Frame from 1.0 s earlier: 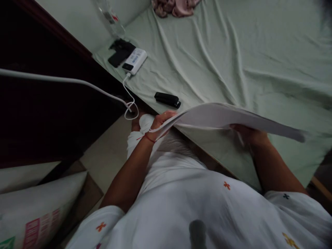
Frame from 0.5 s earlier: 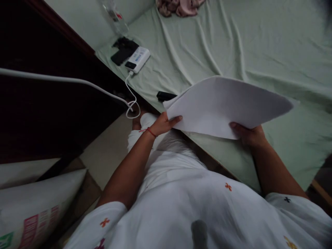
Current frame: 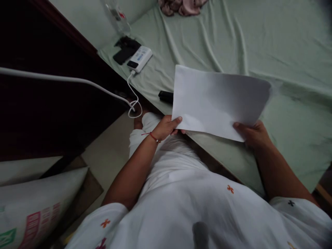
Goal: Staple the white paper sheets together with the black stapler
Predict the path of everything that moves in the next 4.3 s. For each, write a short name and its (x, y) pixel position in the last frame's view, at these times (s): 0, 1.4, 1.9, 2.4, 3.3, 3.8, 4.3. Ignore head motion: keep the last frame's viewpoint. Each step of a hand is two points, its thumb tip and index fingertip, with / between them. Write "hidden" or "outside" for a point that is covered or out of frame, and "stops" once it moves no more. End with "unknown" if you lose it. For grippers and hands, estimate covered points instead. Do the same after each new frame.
stack of white paper sheets: (217, 103) (229, 101) (229, 101) (237, 96) (203, 122) (208, 117) (214, 112)
left hand: (186, 117)/(182, 127) (168, 108)/(180, 96) (167, 110)/(181, 98) (169, 110)/(180, 98) (175, 130)/(175, 129) (171, 129)/(170, 137) (176, 135)/(175, 138)
right hand: (233, 124)/(236, 126) (232, 126)/(238, 130) (229, 124)/(235, 128) (246, 117)/(249, 126) (229, 128)/(229, 129) (234, 123)/(234, 125) (237, 122)/(237, 124)

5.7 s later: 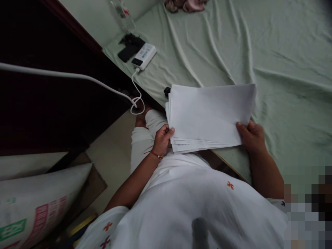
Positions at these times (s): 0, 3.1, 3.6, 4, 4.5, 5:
stack of white paper sheets: (211, 116) hidden (222, 92) (227, 90) (218, 100) (213, 106)

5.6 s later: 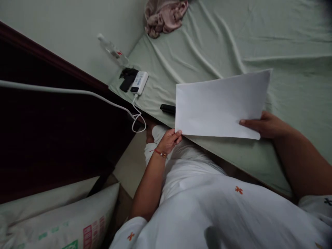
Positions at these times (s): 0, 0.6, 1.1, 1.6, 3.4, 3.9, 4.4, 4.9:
stack of white paper sheets: (220, 107) (228, 103) (228, 107) (228, 106) (210, 125) (212, 122) (217, 118) (218, 115)
left hand: (185, 131)/(180, 138) (187, 117)/(180, 124) (184, 116)/(180, 121) (171, 119)/(172, 109) (177, 140)/(177, 137) (181, 143)/(179, 142) (181, 142)/(177, 150) (176, 140)/(177, 151)
right hand: (238, 124)/(243, 125) (241, 125)/(250, 130) (239, 129)/(248, 132) (238, 127)/(243, 134) (235, 133)/(240, 140) (239, 128)/(239, 127) (242, 124)/(244, 123) (244, 123)/(245, 122)

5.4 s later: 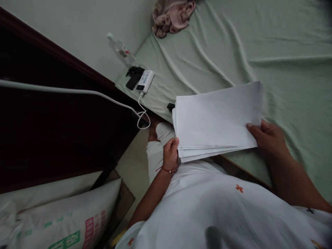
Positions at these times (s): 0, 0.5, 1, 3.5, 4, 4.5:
stack of white paper sheets: (218, 121) (218, 122) (217, 122) (244, 119) (241, 129) (243, 113)
left hand: (178, 138)/(177, 147) (179, 138)/(177, 144) (178, 137)/(179, 142) (200, 119)/(198, 114) (199, 127)/(200, 125) (197, 122)/(198, 120)
right hand: (244, 126)/(244, 126) (243, 126)/(243, 127) (243, 127)/(243, 127) (258, 126)/(270, 126) (260, 131)/(259, 127) (256, 127)/(265, 123)

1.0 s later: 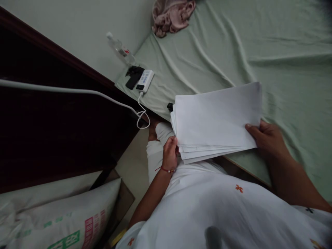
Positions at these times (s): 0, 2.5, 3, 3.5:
stack of white paper sheets: (217, 122) (244, 119) (241, 128) (242, 113)
left hand: (177, 137)/(178, 142) (199, 119)/(198, 114) (198, 127)/(200, 125) (197, 121)/(198, 120)
right hand: (242, 127)/(242, 127) (257, 126)/(270, 126) (259, 131)/(259, 127) (255, 127)/(265, 123)

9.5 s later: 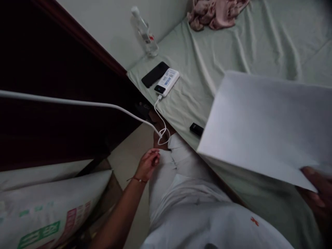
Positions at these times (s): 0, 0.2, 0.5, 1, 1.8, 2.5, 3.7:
stack of white paper sheets: hidden hidden (239, 150) (234, 150) (245, 154) (279, 150) (275, 147)
left hand: (161, 150)/(158, 151) (174, 153)/(180, 158) (185, 154)/(190, 159) (195, 161)/(197, 164) (198, 159)/(195, 165) (197, 145)/(194, 147) (197, 144)/(211, 130)

